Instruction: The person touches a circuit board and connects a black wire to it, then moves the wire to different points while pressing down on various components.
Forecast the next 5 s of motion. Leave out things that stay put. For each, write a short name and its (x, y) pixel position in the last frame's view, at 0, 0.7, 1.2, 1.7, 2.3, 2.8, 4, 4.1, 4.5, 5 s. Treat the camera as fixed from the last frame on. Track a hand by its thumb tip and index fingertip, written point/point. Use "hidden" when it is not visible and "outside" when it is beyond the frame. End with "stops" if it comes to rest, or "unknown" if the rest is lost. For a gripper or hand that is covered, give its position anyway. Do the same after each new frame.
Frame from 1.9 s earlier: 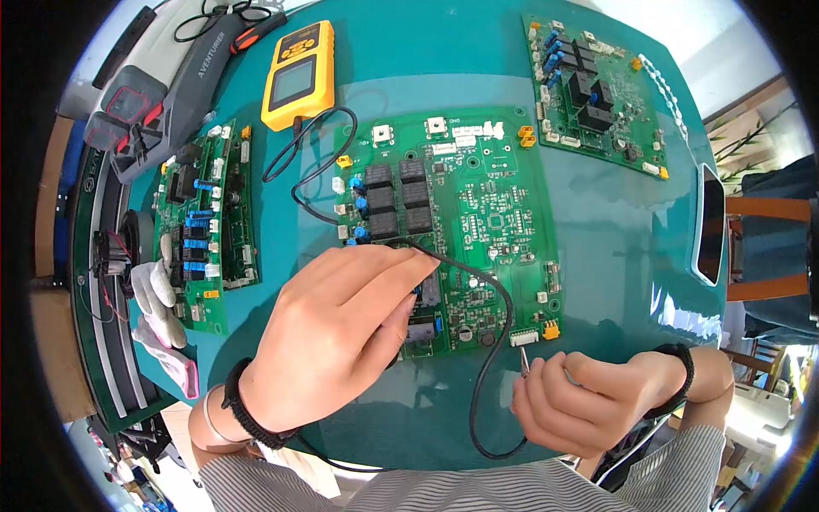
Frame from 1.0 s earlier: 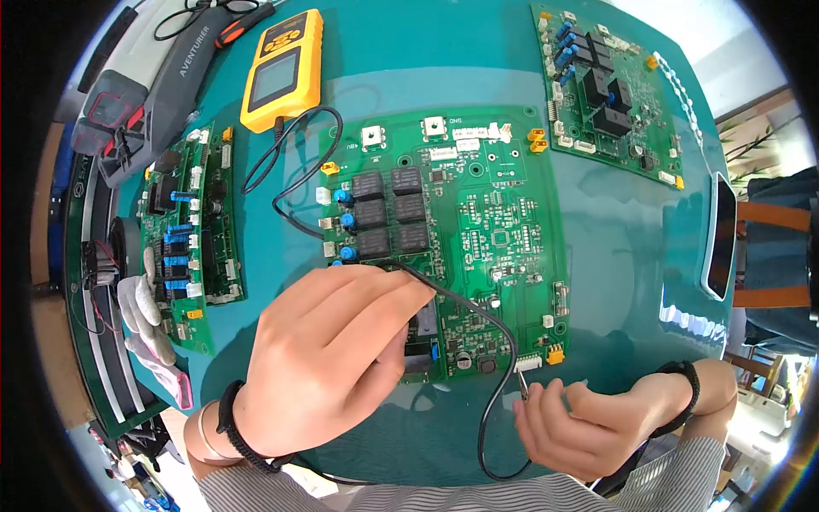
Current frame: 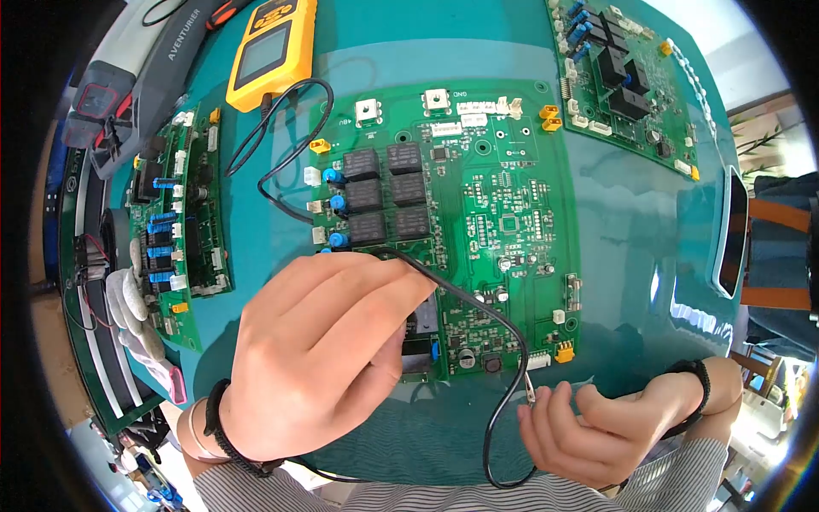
black probe wire with metal tip: (500, 317) (498, 318) (512, 264) (509, 282) (515, 278) (521, 271) (522, 275) (525, 267) (511, 294) (511, 295)
right hand: (550, 412)/(542, 403) (555, 416)/(544, 404) (542, 407)/(544, 396) (537, 385)/(532, 388) (530, 397)/(513, 391) (526, 402)/(500, 395) (549, 392)/(533, 382) (559, 391)/(553, 389) (552, 466)/(547, 468) (544, 422)/(530, 437)

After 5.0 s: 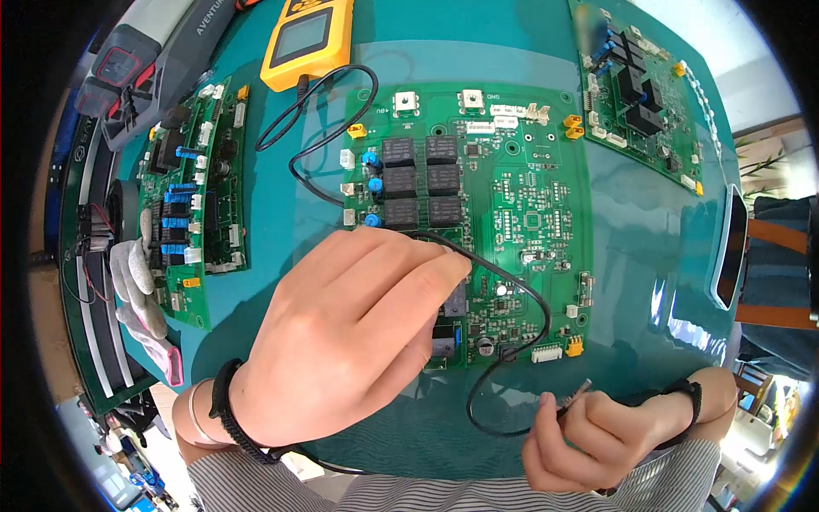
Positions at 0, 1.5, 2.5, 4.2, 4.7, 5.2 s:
black probe wire with metal tip: (527, 289) (511, 301) (508, 301) (517, 293) (525, 284) (535, 248)
right hand: (554, 413)/(540, 427) (553, 413)/(548, 406) (553, 415)/(549, 405) (560, 407)/(556, 391) (557, 403)/(542, 402) (581, 378)/(575, 369)

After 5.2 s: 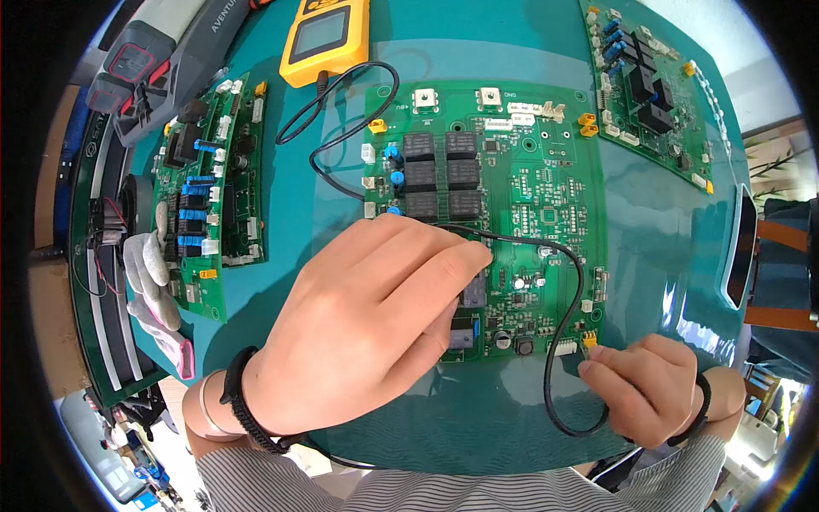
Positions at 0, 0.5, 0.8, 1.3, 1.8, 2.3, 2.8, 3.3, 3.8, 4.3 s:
black probe wire with metal tip: (552, 243) (556, 238) (569, 247) (546, 229) (553, 205) (555, 198) (556, 191) (557, 188) (555, 186) (552, 164)
right hand: (595, 373)/(590, 363) (593, 372)/(583, 353) (604, 352)/(599, 331) (536, 346)/(512, 313) (558, 303)/(538, 259) (544, 324)/(530, 283) (541, 326)/(524, 294) (538, 330)/(523, 299) (538, 329)/(520, 291) (560, 299)/(540, 258)

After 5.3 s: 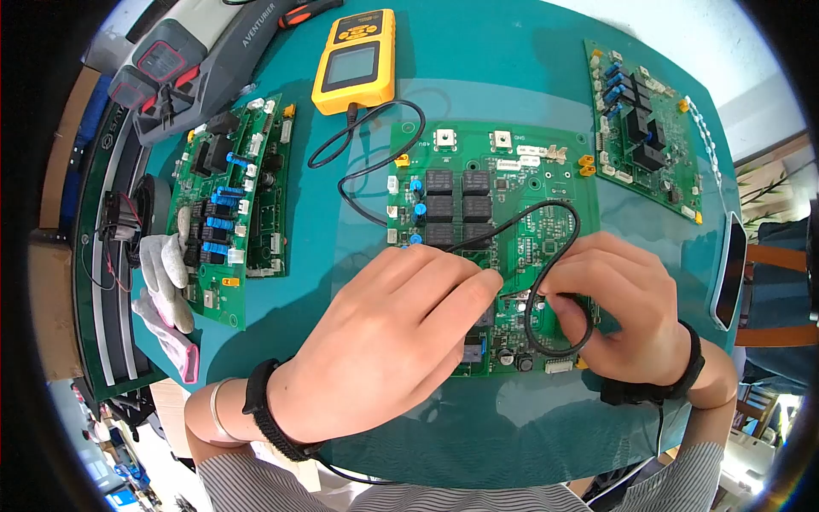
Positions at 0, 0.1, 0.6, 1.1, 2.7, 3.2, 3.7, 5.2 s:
black probe wire with metal tip: (554, 202) (554, 196) (546, 203) (551, 195) (553, 185) (549, 187) (550, 192) (502, 248)
right hand: (562, 310)/(553, 287) (565, 309)/(557, 283) (565, 323)/(552, 297) (569, 317)/(553, 293) (554, 290)/(546, 275) (550, 291)/(554, 278) (550, 296)/(551, 283) (610, 353)/(638, 338)

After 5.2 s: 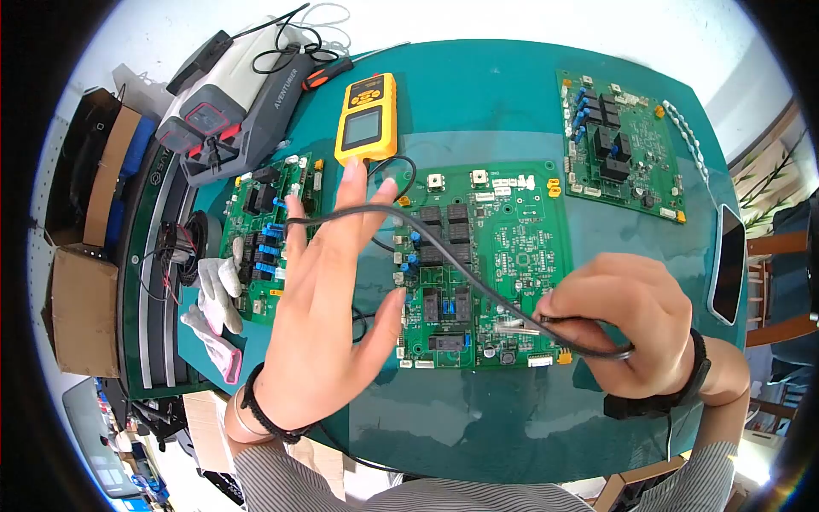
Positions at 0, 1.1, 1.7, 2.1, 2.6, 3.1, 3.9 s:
black probe wire with metal tip: (442, 250) (439, 249) (413, 291) (440, 269) (443, 254) (438, 271) (437, 262)
green circuit board with relays: (481, 265) (469, 250) (471, 238) stops
left hand: (378, 295)/(386, 202) (388, 318)/(408, 248) (425, 327)/(411, 251) (443, 330)/(422, 257) (446, 332)/(449, 230) (448, 334)/(453, 235) (457, 334)/(453, 233)
right hand: (545, 327)/(543, 304) (545, 313)/(543, 298) (550, 309)/(545, 291) (538, 320)/(525, 308) (530, 335)/(511, 323) (518, 353)/(496, 340) (499, 358)/(481, 343)

